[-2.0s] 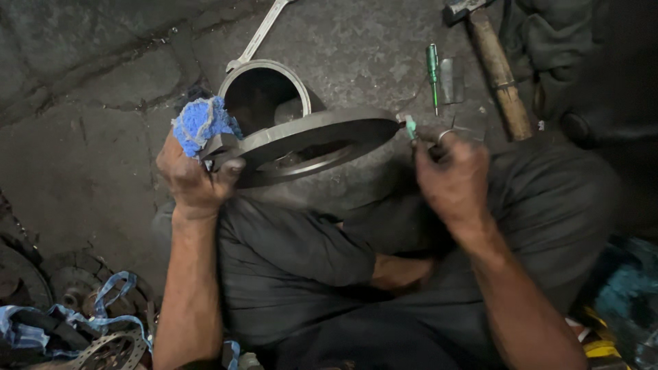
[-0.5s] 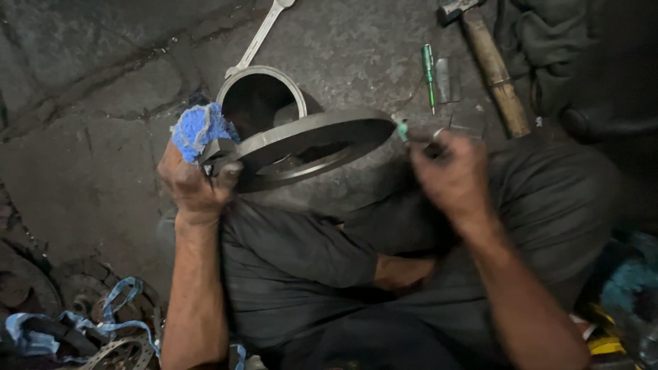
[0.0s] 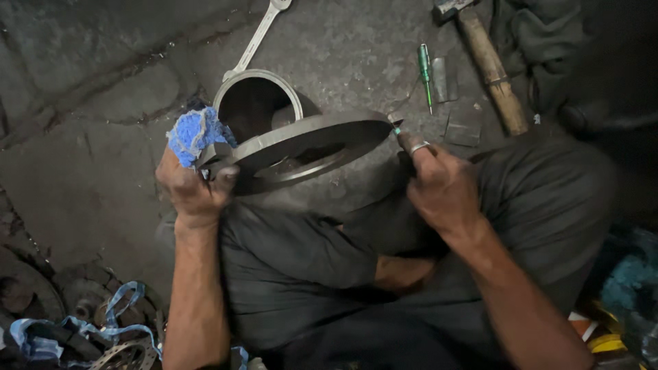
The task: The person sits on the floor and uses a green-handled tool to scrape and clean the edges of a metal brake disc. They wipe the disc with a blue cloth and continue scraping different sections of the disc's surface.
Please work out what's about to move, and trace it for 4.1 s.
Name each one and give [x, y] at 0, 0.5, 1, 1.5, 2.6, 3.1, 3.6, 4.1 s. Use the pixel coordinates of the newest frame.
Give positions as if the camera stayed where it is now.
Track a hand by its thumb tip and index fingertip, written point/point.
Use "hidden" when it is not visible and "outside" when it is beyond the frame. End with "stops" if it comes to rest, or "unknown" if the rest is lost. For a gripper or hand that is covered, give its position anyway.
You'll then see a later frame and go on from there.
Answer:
green-handled scraping knife: [400, 135] [399, 130] [398, 129] [396, 121] [401, 120] [397, 129] [404, 120] [399, 125]
left hand: [239, 165]/[210, 124] [241, 165]/[211, 127] [236, 162]/[214, 132] [236, 155]/[212, 130] [239, 153]/[220, 134] [237, 149]/[215, 125] [241, 150]/[221, 131] [239, 150]/[221, 129]
right hand: [420, 170]/[405, 135] [414, 168]/[405, 130] [417, 171]/[410, 133] [410, 162]/[403, 119] [408, 170]/[410, 123] [399, 148]/[404, 121] [413, 153]/[414, 120] [405, 146]/[407, 123]

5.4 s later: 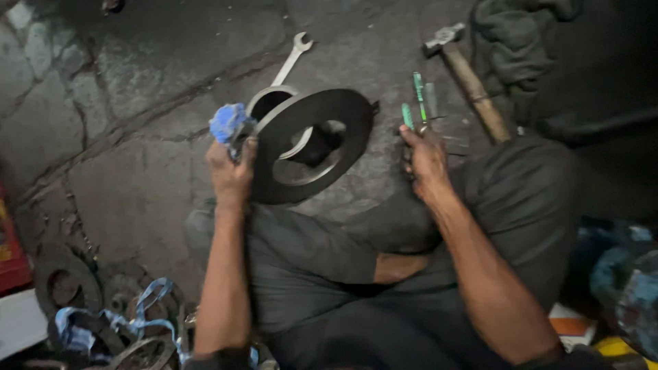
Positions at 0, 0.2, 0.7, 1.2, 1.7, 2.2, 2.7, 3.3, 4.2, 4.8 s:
metal ring-shaped brake disc: [309, 146] [310, 143] [286, 137] [316, 136] [308, 119] [295, 120] [317, 147] [312, 143] [303, 127] [305, 125]
green-handled scraping knife: [408, 119] [400, 114] [318, 170] [364, 147] [341, 113] [339, 114] [375, 150] [416, 157] [410, 124] [403, 103]
blue cloth: [229, 122] [229, 115] [252, 116] [290, 126] [282, 192] [299, 189] [275, 173] [248, 154] [232, 136] [234, 135]
left hand: [248, 140]/[243, 132] [228, 141]/[215, 123] [236, 119]/[247, 104] [281, 115]/[282, 117] [275, 191]/[280, 169] [331, 213]/[295, 167] [290, 174]/[286, 144] [285, 155]/[264, 128] [266, 138]/[251, 108] [267, 139]/[253, 110]
right hand: [404, 128]/[406, 134] [395, 124]/[395, 127] [319, 171]/[308, 175] [369, 141]/[358, 143] [349, 96]/[329, 107] [346, 105]/[326, 112] [383, 139]/[362, 139] [416, 174]/[425, 161] [412, 141]/[416, 117] [412, 121]/[417, 116]

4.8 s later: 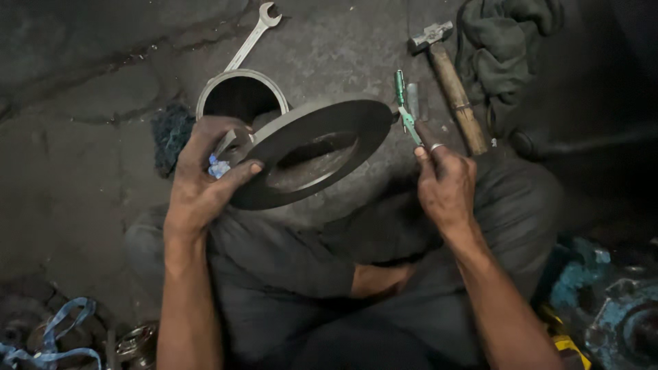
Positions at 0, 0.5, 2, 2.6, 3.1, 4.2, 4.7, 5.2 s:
metal ring-shaped brake disc: [308, 154] [313, 147] [316, 147] [317, 148] [316, 150] [309, 161] [320, 185] [381, 183]
green-handled scraping knife: [410, 126] [403, 124] [409, 115] [403, 116] [404, 115] [416, 127] [439, 137] [428, 99]
blue cloth: [218, 166] [220, 163] [222, 165] [223, 166] [222, 165] [194, 158] [282, 102] [251, 228]
left hand: [260, 170]/[243, 135] [264, 169]/[245, 130] [266, 171]/[246, 133] [266, 172]/[247, 134] [266, 173]/[247, 135] [163, 113]/[175, 120] [339, 158]/[341, 141] [332, 223]/[322, 194]
right hand: [420, 148]/[424, 143] [416, 151]/[417, 128] [419, 144]/[417, 114] [419, 146]/[414, 115] [417, 144]/[419, 136] [421, 128]/[418, 131] [439, 144]/[432, 141] [419, 139]/[444, 91]

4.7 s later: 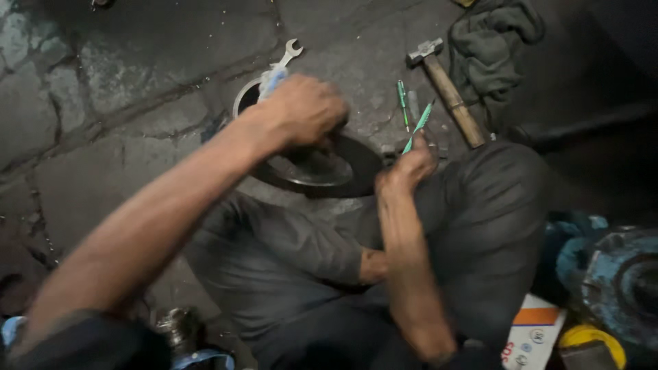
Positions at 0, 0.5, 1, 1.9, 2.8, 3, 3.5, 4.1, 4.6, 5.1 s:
metal ring-shaped brake disc: [314, 164] [358, 153] [349, 171] [339, 179] [355, 187] [348, 175] [345, 170] stops
green-handled scraping knife: [419, 125] [356, 55] [262, 117] [308, 220] [322, 237] [315, 220] [311, 211] [310, 212] [305, 207] [305, 206]
blue cloth: [272, 83] [248, 179] [228, 163] [240, 176] stops
left hand: [324, 135]/[325, 122] [318, 187]/[310, 163] [289, 182]/[285, 168] [282, 216]/[301, 185] [291, 226]/[307, 194] [301, 215]/[307, 186] [299, 213]/[304, 184] stops
right hand: [420, 131]/[414, 130] [354, 86]/[369, 51] [275, 149]/[284, 118] [320, 244]/[320, 217] [331, 261]/[330, 229] [324, 247]/[325, 214] [324, 240]/[317, 204] [324, 247]/[316, 210] [323, 243]/[309, 209] [322, 242]/[309, 208]

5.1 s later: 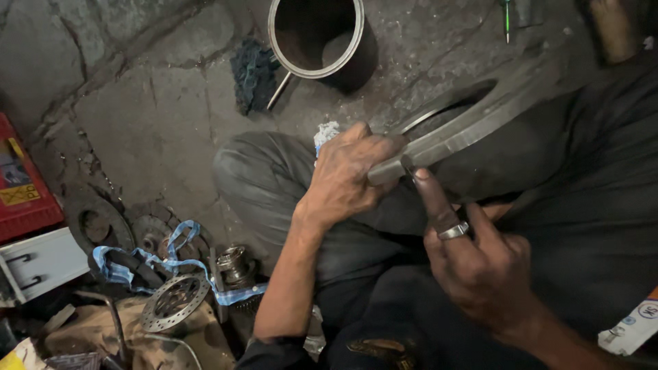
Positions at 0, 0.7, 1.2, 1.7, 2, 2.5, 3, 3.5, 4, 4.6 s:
metal ring-shaped brake disc: [463, 121] [465, 121] [467, 121] [466, 121] [468, 121] [468, 129] [467, 127] [474, 129] [473, 130] [434, 100]
green-handled scraping knife: [412, 176] [414, 178] [417, 177] [416, 178] [429, 194] [431, 200] [421, 209] [438, 197] [432, 203] [528, 100]
left hand: [394, 177]/[401, 143] [395, 178]/[402, 146] [396, 180]/[405, 145] [396, 181]/[405, 148] [390, 181]/[402, 150] [384, 184]/[404, 153] [384, 184]/[406, 151] [387, 187]/[407, 157] [388, 188]/[402, 159] [415, 156]/[403, 145]
right hand: [436, 222]/[422, 179] [434, 223]/[425, 177] [436, 221]/[428, 176] [436, 222]/[426, 177] [437, 231]/[430, 203] [450, 223]/[430, 233] [443, 234]/[438, 247] [455, 229]/[448, 182] [447, 230]/[443, 188] [564, 67]/[510, 60]

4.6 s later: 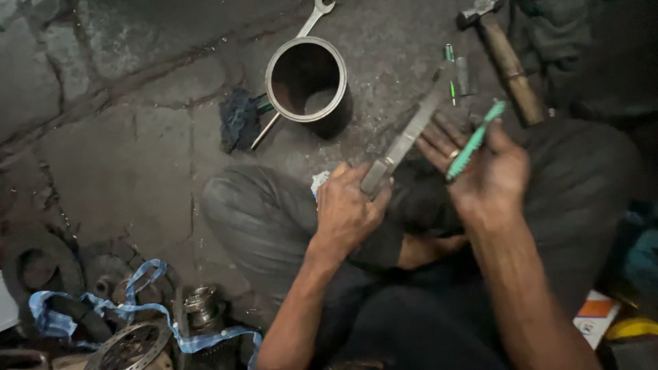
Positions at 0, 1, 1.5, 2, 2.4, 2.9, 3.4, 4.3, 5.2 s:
metal ring-shaped brake disc: [405, 139] [419, 120] [448, 153] [398, 128] [389, 127] [356, 109] stops
green-handled scraping knife: [474, 142] [541, 82] [517, 53] [408, 76] [501, 62] [440, 114] [430, 106] [431, 108] [432, 111]
left hand: [391, 183]/[381, 174] [340, 144]/[311, 107] [342, 189]/[321, 131] [364, 161]/[340, 139] [347, 153]/[335, 127] [321, 136]/[296, 121] [323, 136]/[298, 120] [324, 140]/[301, 130] [325, 142]/[299, 135]
right hand: [496, 119]/[459, 112] [581, 46]/[534, 72] [524, 43]/[504, 63] [400, 65]/[398, 79] [502, 51]/[491, 59] [441, 127]/[447, 121] [445, 133]/[437, 103] [447, 133]/[445, 111] [445, 136]/[453, 128]

